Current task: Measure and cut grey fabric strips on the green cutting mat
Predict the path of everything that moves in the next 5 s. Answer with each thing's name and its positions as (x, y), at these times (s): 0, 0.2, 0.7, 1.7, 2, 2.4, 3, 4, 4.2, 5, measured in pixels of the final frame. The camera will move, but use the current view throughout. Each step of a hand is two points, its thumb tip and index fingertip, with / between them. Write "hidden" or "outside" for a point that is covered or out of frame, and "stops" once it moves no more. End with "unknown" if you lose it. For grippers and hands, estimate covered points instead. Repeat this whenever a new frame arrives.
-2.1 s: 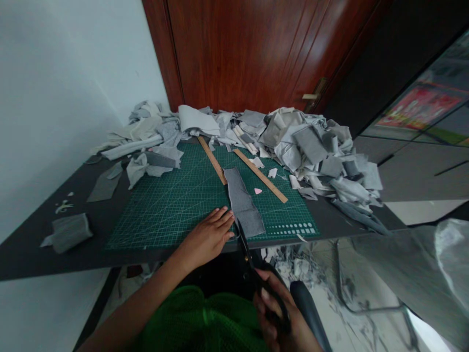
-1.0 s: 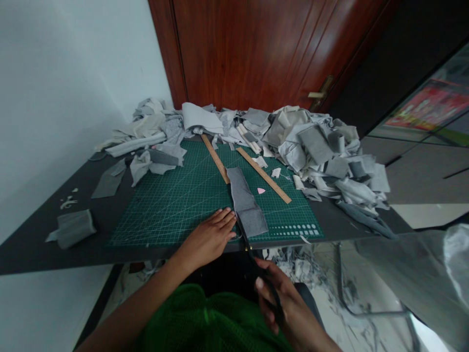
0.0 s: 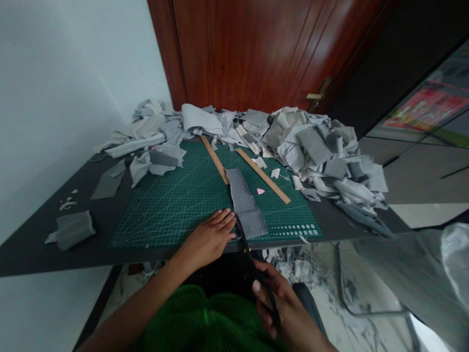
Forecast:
black scissors: (253, 266) (253, 266) (254, 266) (253, 267) (255, 267) (253, 262) (250, 259) (252, 268) (255, 274) (256, 275)
right hand: (255, 281)/(252, 264) (256, 281)/(252, 264) (257, 279)/(252, 264) (257, 283)/(252, 265) (263, 276)/(254, 266) (259, 272)/(254, 262) (254, 269)/(250, 258) (257, 284)/(250, 268) (260, 290)/(253, 273) (261, 293)/(255, 273)

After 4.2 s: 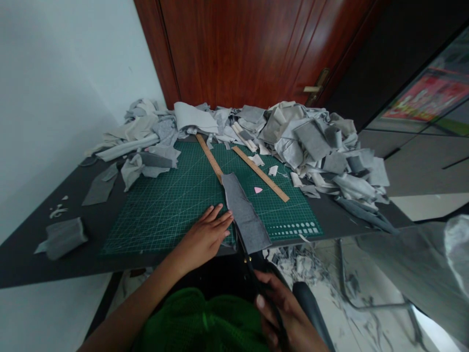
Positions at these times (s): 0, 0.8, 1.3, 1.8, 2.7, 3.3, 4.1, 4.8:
right hand: (258, 294)/(252, 275) (259, 297)/(255, 275) (262, 294)/(256, 276) (264, 294)/(257, 276) (262, 297)/(253, 277) (267, 290)/(258, 277) (261, 283)/(255, 269) (262, 284)/(255, 271)

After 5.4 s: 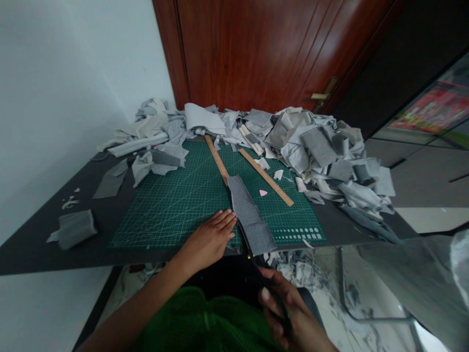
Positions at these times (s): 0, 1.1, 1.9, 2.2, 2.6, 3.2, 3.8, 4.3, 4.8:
black scissors: (256, 273) (257, 267) (257, 268) (256, 268) (258, 267) (257, 260) (258, 261) (256, 262) (260, 265)
left hand: (232, 235)/(238, 222) (235, 231)/(237, 214) (235, 231)/(237, 212) stops
right hand: (264, 287)/(257, 273) (263, 278)/(257, 269) (264, 281)/(256, 270) (262, 282)/(256, 269) (266, 278)/(259, 269) (263, 268)/(258, 261) (265, 269)/(258, 263) (262, 274)/(256, 263) (268, 277)/(261, 267)

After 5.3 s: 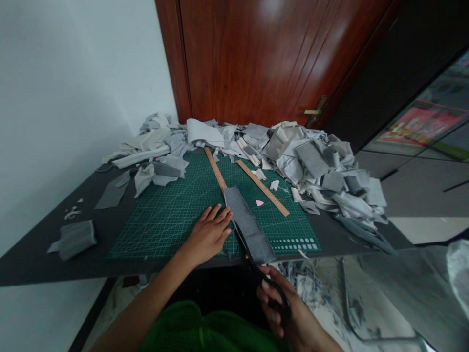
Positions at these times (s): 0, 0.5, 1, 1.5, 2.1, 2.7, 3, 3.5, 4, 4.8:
black scissors: (256, 271) (255, 266) (255, 266) (255, 266) (254, 266) (255, 268) (256, 263) (253, 258) (253, 258) (263, 273)
right hand: (263, 281)/(259, 272) (261, 274)/(257, 268) (262, 273)/(258, 267) (260, 276)/(257, 268) (259, 277)/(258, 268) (262, 277)/(260, 268) (263, 271)/(260, 264) (259, 264)/(257, 258) (259, 264)/(257, 258) (274, 285)/(268, 274)

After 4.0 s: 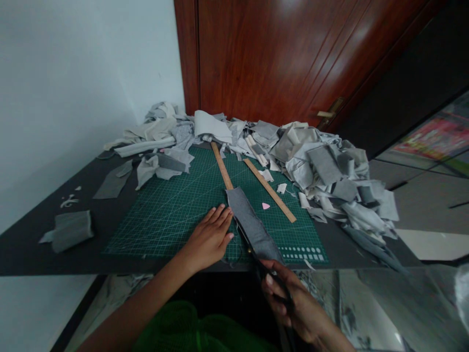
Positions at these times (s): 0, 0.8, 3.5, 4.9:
black scissors: (258, 265) (268, 282) (291, 284) (261, 319)
grey fabric strip: (251, 226) (253, 230) (225, 220) (225, 217)
thin curled fabric trimming: hidden (235, 258) (276, 233) (288, 234)
left hand: (231, 234)/(233, 214) (236, 238)/(242, 220) (227, 237)/(237, 231) (233, 259)/(241, 254)
right hand: (267, 274)/(261, 264) (281, 298)/(271, 282) (300, 303)/(292, 287) outside/(262, 320)

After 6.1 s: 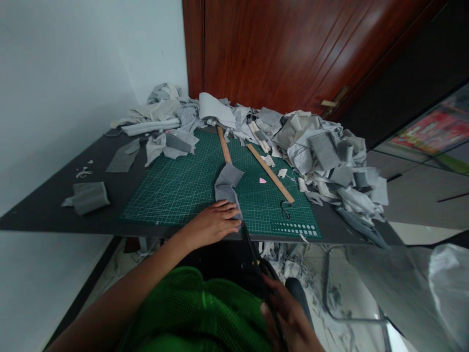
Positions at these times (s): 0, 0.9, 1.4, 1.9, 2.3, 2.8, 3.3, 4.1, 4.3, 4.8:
black scissors: (260, 276) (260, 271) (259, 272) (259, 270) (259, 269) (256, 259) (255, 261) stops
right hand: (262, 305)/(259, 279) (264, 290)/(260, 271) (261, 294)/(260, 274) unknown

